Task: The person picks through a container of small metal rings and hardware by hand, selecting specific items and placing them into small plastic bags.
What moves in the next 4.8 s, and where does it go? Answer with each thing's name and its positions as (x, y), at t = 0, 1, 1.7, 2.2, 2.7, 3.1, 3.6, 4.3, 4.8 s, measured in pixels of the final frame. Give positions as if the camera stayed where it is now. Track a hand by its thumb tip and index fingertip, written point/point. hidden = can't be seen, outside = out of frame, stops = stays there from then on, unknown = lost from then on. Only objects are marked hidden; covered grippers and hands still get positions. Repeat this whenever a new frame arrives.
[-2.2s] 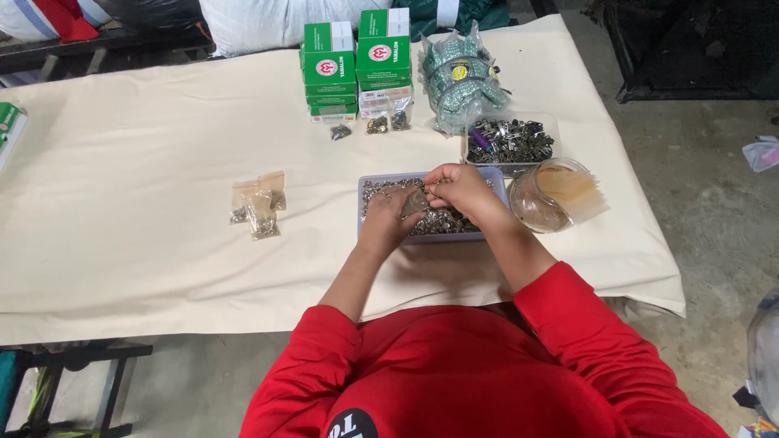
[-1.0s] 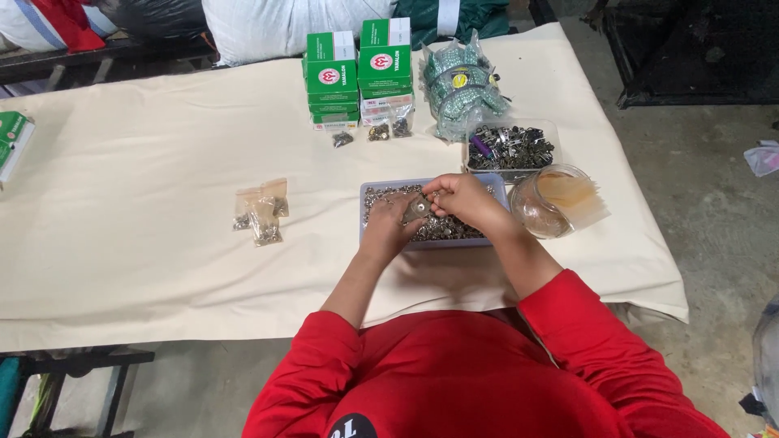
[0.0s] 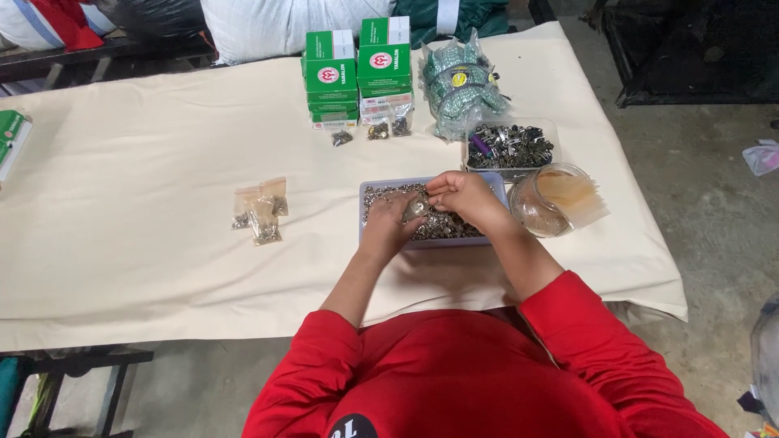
small clear plastic zip bag: (415, 207) (415, 209) (421, 199) (430, 203) (426, 206) (412, 211) (252, 219) (242, 221) (240, 229)
left hand: (424, 222)/(416, 194) (423, 221)/(414, 195) (414, 191)/(419, 172) (446, 226)/(451, 207) (445, 235)/(449, 206) (416, 216)/(419, 208) (251, 223)/(249, 212) (246, 208)/(209, 201) (389, 207)/(384, 180)
right hand: (442, 199)/(428, 187) (428, 197)/(409, 193) (434, 184)/(429, 184) (432, 192)/(428, 186) (432, 196)/(440, 200) (434, 210)/(426, 187) (504, 225)/(496, 207) (600, 196)/(588, 176) (597, 166)/(598, 165)

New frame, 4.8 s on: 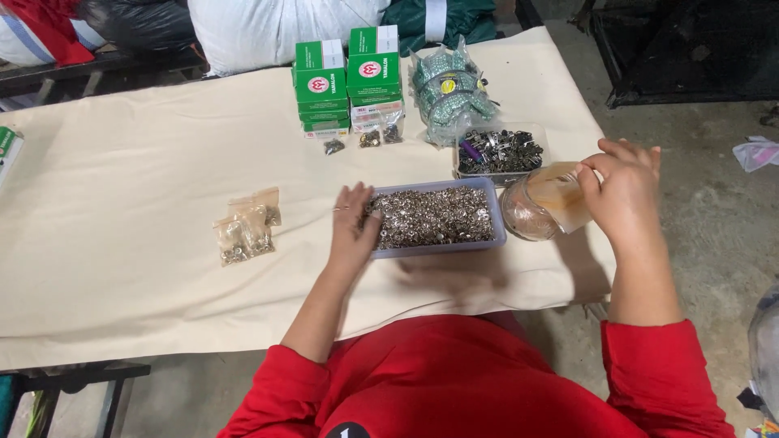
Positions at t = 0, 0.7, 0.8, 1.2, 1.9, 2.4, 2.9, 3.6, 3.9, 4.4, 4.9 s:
small clear plastic zip bag: (564, 197) (411, 238) (408, 238) (419, 242) (407, 306) (408, 297) (375, 214) (385, 209) (389, 210) stops
left hand: (378, 215)/(373, 188) (402, 218)/(415, 209) (413, 219)/(423, 207) (426, 243)/(435, 236) (435, 293)/(445, 288) (424, 289)/(430, 282) (383, 205)/(374, 185) (401, 209)/(385, 184) (403, 214)/(388, 188) (407, 218)/(392, 192) (408, 219)/(393, 193)
right hand: (582, 169)/(583, 168) (438, 273)/(435, 252) (445, 250)/(438, 240) (433, 243)/(423, 235) (439, 292)/(427, 293) (440, 238)/(431, 247) (396, 240)/(391, 228) (424, 237)/(418, 229) (429, 230)/(424, 222) (439, 203)/(433, 194) (446, 193)/(437, 188)

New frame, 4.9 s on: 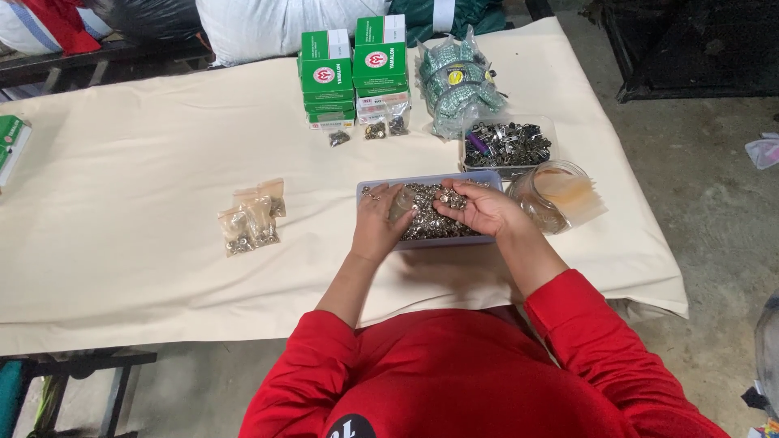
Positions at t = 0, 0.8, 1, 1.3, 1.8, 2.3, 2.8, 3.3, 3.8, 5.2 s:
handful of small metal rings: (452, 198) (454, 198) (439, 197) (429, 199) (445, 196) (443, 196) (428, 196) (428, 195) (428, 196) (440, 200)
right hand: (453, 187)/(445, 182) (451, 191)/(443, 181) (437, 195)/(429, 183) (428, 201)/(418, 189) (440, 191)/(430, 181) (438, 193)/(428, 181) (429, 199)/(418, 186) (429, 197)/(418, 183) (428, 198)/(417, 186) (431, 192)/(422, 186)

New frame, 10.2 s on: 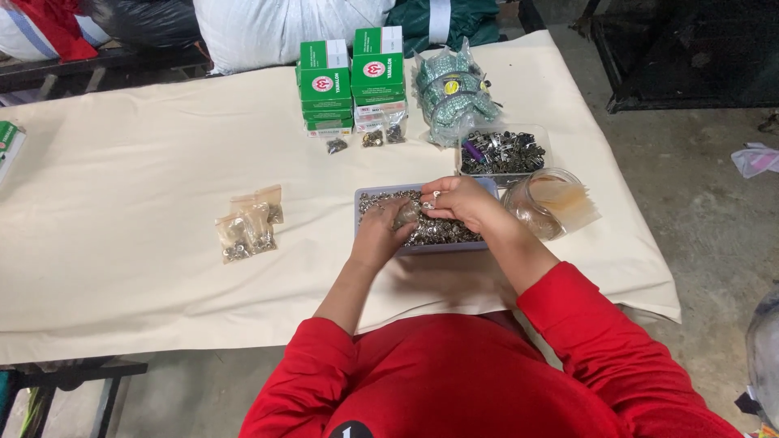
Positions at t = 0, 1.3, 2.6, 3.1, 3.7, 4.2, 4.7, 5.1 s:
left hand: (417, 226)/(407, 202) (419, 224)/(403, 204) (414, 224)/(407, 201) (415, 224)/(406, 199) (415, 224)/(406, 200) (416, 223)/(407, 200) (411, 216)/(402, 192) (411, 203)/(415, 186)
right hand: (433, 204)/(421, 190) (422, 201)/(410, 190) (426, 203)/(409, 187) (431, 201)/(414, 180) (421, 204)/(407, 181) (419, 202)/(401, 182) (434, 198)/(414, 187) (427, 195)/(419, 197)

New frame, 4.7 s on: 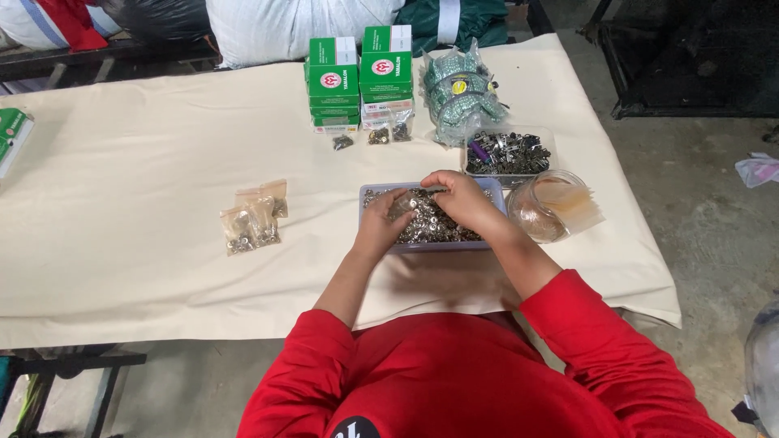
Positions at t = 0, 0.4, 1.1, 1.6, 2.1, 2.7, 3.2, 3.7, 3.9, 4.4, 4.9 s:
small clear plastic zip bag: (408, 206) (409, 210) (424, 207) (431, 216) (422, 218) (389, 190) (405, 204) (410, 209) stops
left hand: (415, 214)/(407, 190) (416, 202)/(420, 185) (445, 230)/(448, 213) (414, 218)/(451, 201) (413, 217)/(442, 205) (398, 199)/(389, 180) (415, 215)/(408, 189) (419, 222)/(410, 195) stops
right hand: (438, 198)/(419, 185) (432, 194)/(424, 196) (434, 191)/(429, 192) (446, 192)/(441, 202) (439, 198)/(430, 182) (443, 233)/(442, 213) (451, 209)/(447, 197) (460, 207)/(452, 194) (455, 200)/(449, 189) (437, 199)/(425, 188) (440, 194)/(427, 184)

